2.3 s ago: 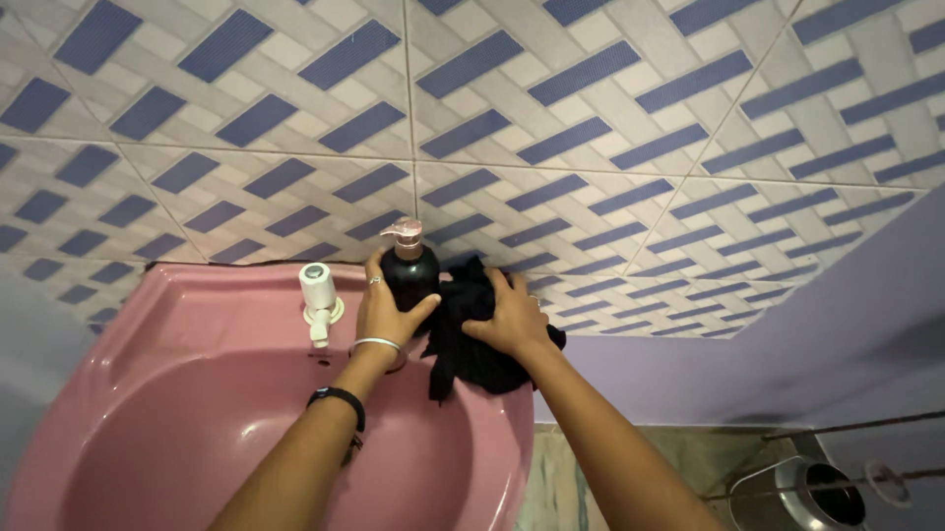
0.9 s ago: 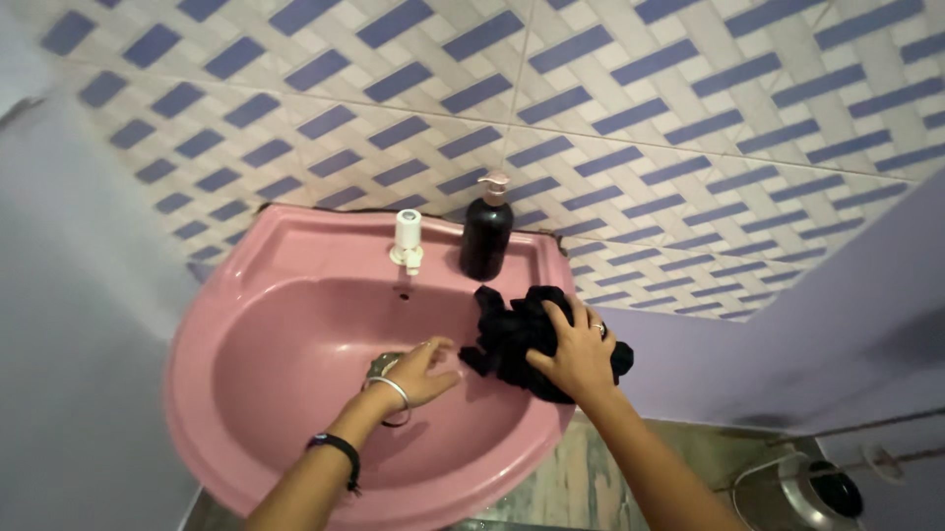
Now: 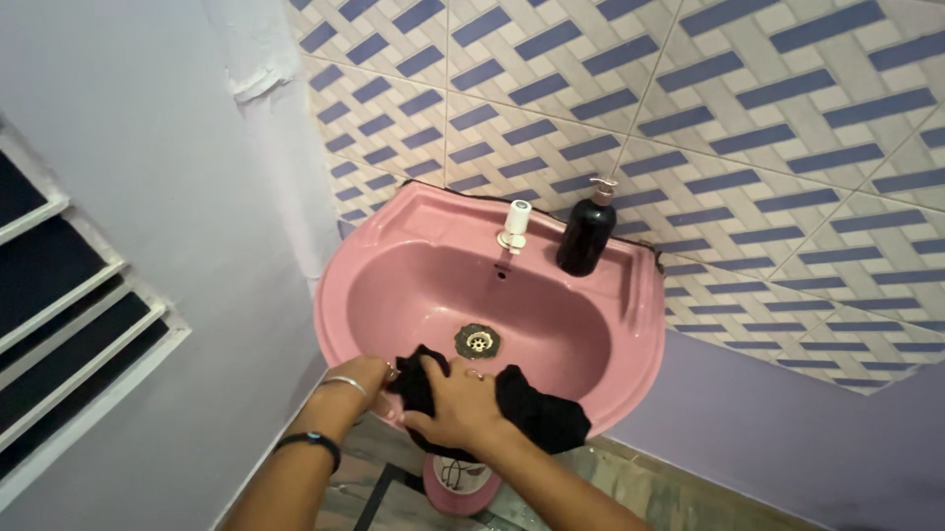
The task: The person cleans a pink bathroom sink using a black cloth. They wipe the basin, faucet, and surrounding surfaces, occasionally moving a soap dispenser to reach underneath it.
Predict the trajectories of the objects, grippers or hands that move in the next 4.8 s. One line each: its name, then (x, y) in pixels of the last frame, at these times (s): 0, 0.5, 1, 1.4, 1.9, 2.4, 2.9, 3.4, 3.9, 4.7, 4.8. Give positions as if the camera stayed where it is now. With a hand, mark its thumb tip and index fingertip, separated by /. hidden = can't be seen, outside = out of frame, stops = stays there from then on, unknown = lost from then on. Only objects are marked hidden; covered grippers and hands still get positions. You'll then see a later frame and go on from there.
black cloth: (495, 409) (488, 406) (576, 388) (562, 397) (503, 402) (452, 403) (539, 400) (452, 402) (369, 339) (384, 288) (387, 292)
left hand: (388, 393)/(387, 383) (368, 408)/(389, 374) (375, 410)/(393, 375) (376, 405)/(393, 374) (383, 412)/(396, 377) (386, 418)/(393, 381) (391, 421)/(399, 380) (371, 353)/(378, 335) (339, 317)/(344, 310) (350, 271)/(362, 275) (356, 272)/(366, 276)
right hand: (411, 423)/(428, 359) (447, 448)/(445, 371) (592, 435)/(558, 361) (551, 445)/(532, 373) (445, 435)/(455, 367) (430, 437)/(436, 366) (550, 445)/(531, 381) (437, 441)/(436, 373) (342, 364)/(345, 308) (356, 273)/(376, 245) (361, 271)/(378, 247)

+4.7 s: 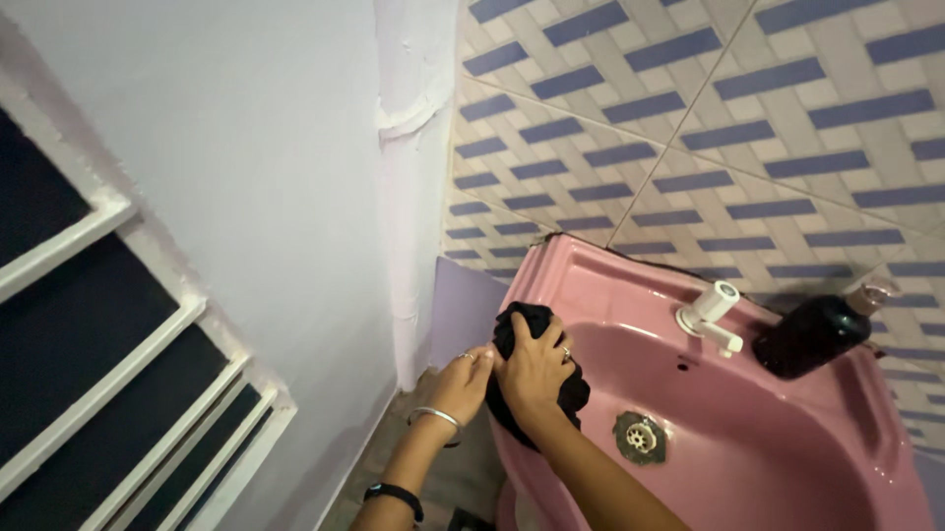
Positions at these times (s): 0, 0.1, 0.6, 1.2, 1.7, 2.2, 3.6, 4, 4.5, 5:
black cloth: (529, 372) (532, 377) (553, 372) (562, 343) (558, 310) (552, 313) (590, 349) (581, 368) (579, 327) (599, 340)
left hand: (488, 350)/(491, 346) (490, 347)/(492, 343) (504, 321)/(503, 322) (506, 357)/(499, 319) (505, 361)/(494, 330) (510, 335)/(492, 318) (528, 320)/(510, 292) (529, 325)/(511, 295) (519, 329)/(506, 302) (515, 313)/(509, 298)
right hand: (492, 349)/(514, 313) (496, 346)/(516, 314) (538, 307)/(543, 298) (510, 302)/(522, 272) (524, 256)/(541, 234) (526, 308)/(540, 279) (598, 317)/(615, 302) (566, 324)/(583, 308) (554, 317)/(570, 274) (603, 304)/(624, 269)

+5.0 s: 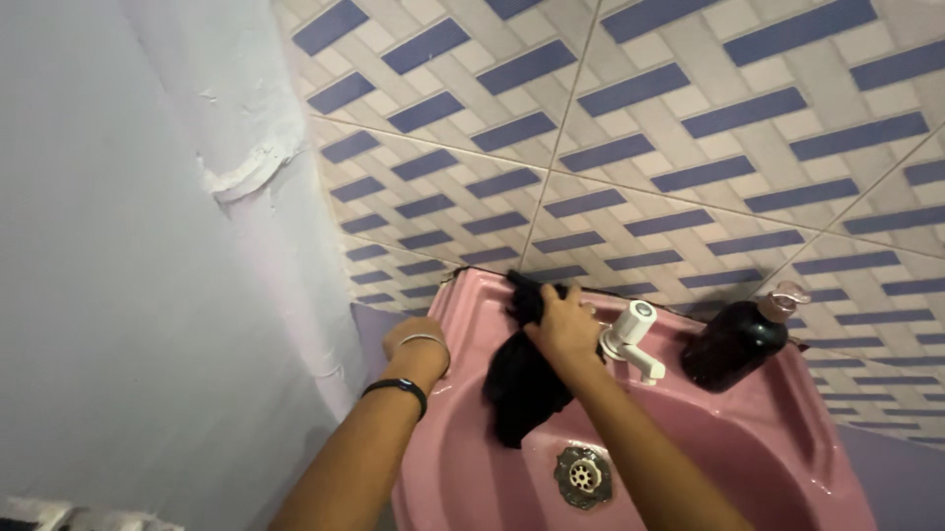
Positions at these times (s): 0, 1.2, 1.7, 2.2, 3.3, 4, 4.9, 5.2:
black cloth: (530, 369) (487, 390) (516, 424) (506, 467) outside outside outside (527, 515)
left hand: (435, 355)/(429, 337) (450, 367)/(441, 351) (432, 428)/(425, 383) (449, 492)/(447, 432) (447, 515)/(437, 447) (435, 504)/(431, 463) (411, 493)/(407, 439) (414, 472)/(416, 440)
right hand: (530, 329)/(546, 288) (480, 409)/(488, 358) (519, 454)/(534, 393) (503, 486)/(489, 424) outside/(529, 489) outside outside/(524, 511) (505, 518)/(469, 470)

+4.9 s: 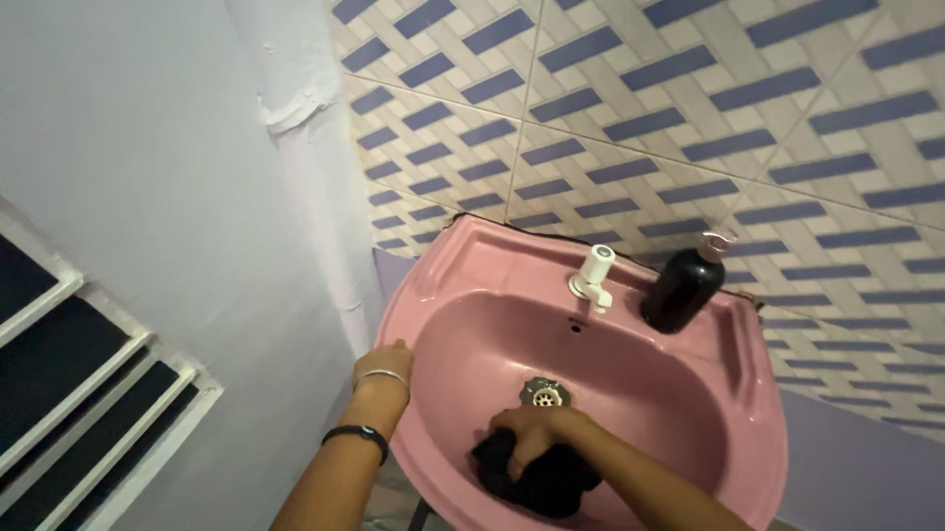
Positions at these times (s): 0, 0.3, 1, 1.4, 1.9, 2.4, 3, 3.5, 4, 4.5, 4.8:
black cloth: (537, 472) (489, 428) (524, 381) (578, 400) (609, 446) (535, 466) (476, 362) (462, 406) (459, 424) (408, 351) (423, 313)
left hand: (393, 395)/(396, 355) (399, 382)/(403, 359) (391, 378)/(391, 357) (386, 388)/(390, 379) (419, 467)/(400, 413) (424, 469)/(394, 403) (419, 464)/(385, 393) (419, 465)/(381, 389) (409, 449)/(386, 395) (378, 361)/(390, 346) (373, 343)/(385, 321)
right hand: (518, 476)/(491, 432) (470, 428)/(445, 387) (509, 363)/(492, 349) (585, 378)/(568, 360) (628, 448)/(626, 426) (532, 474)/(535, 439) (474, 345)/(483, 353) (456, 414)/(464, 387) (451, 397)/(450, 404) (381, 370)/(413, 312) (388, 310)/(419, 267)

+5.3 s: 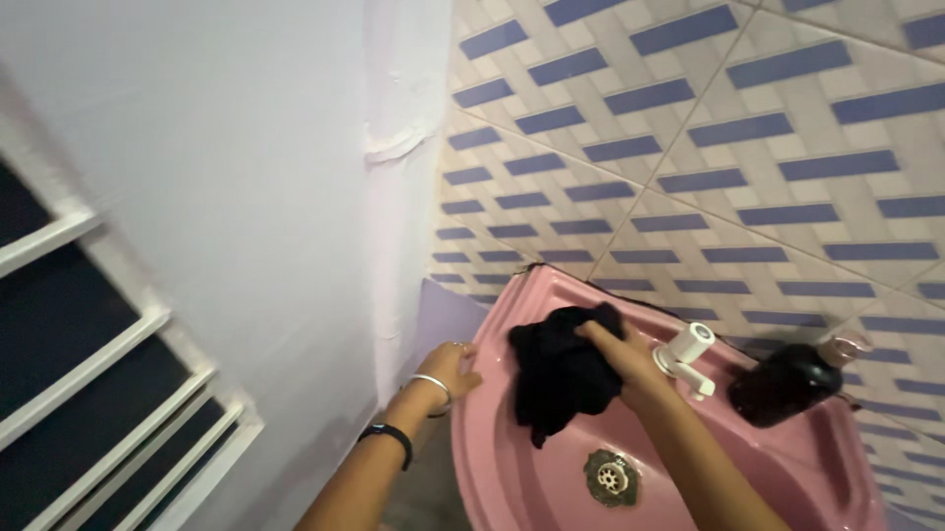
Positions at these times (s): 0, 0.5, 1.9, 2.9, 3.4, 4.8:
black cloth: (564, 366) (598, 372) (547, 389) (524, 367) (526, 354) (509, 366)
left hand: (475, 381)/(471, 350) (496, 382)/(498, 343) (493, 379)/(490, 348) (486, 346)/(482, 325) (519, 289)/(521, 279) (477, 374)/(471, 353)
right hand: (583, 329)/(582, 322) (600, 345)/(646, 315) (553, 366)/(551, 341) (504, 335)/(522, 295) (516, 287)/(540, 266) (472, 377)/(479, 330)

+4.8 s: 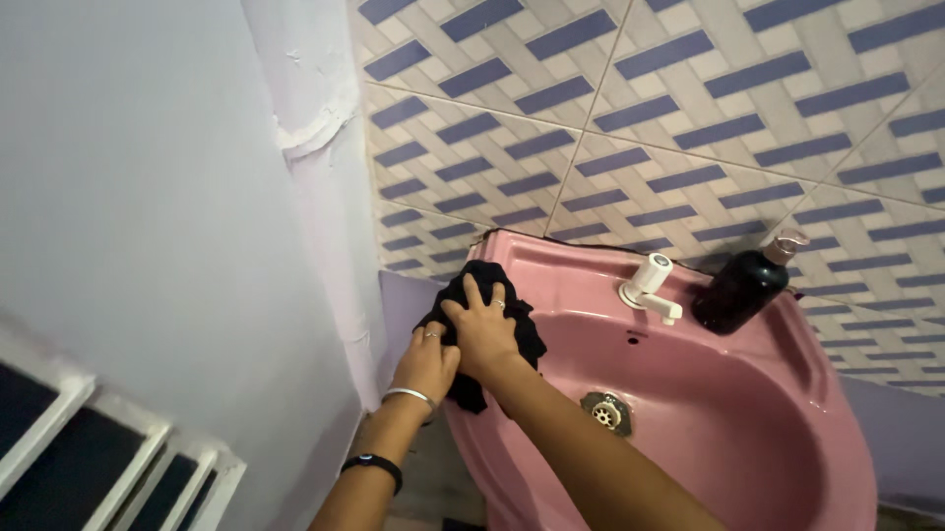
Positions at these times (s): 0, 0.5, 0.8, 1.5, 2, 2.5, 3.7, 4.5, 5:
black cloth: (480, 332) (478, 413) (522, 474) outside (570, 528) (532, 505) (693, 485) outside (764, 482)
left hand: (451, 347)/(440, 329) (460, 432)/(436, 409) (514, 489)/(486, 460) (479, 504)/(457, 456) (477, 418)/(454, 420) (471, 419)/(456, 450) (552, 526)/(513, 476) stops
right hand: (446, 351)/(442, 305) (449, 451)/(439, 379) (508, 514)/(487, 434) outside/(646, 490) outside/(531, 457) (468, 510)/(480, 434) outside/(685, 474) outside/(620, 511) (824, 528)/(816, 486)

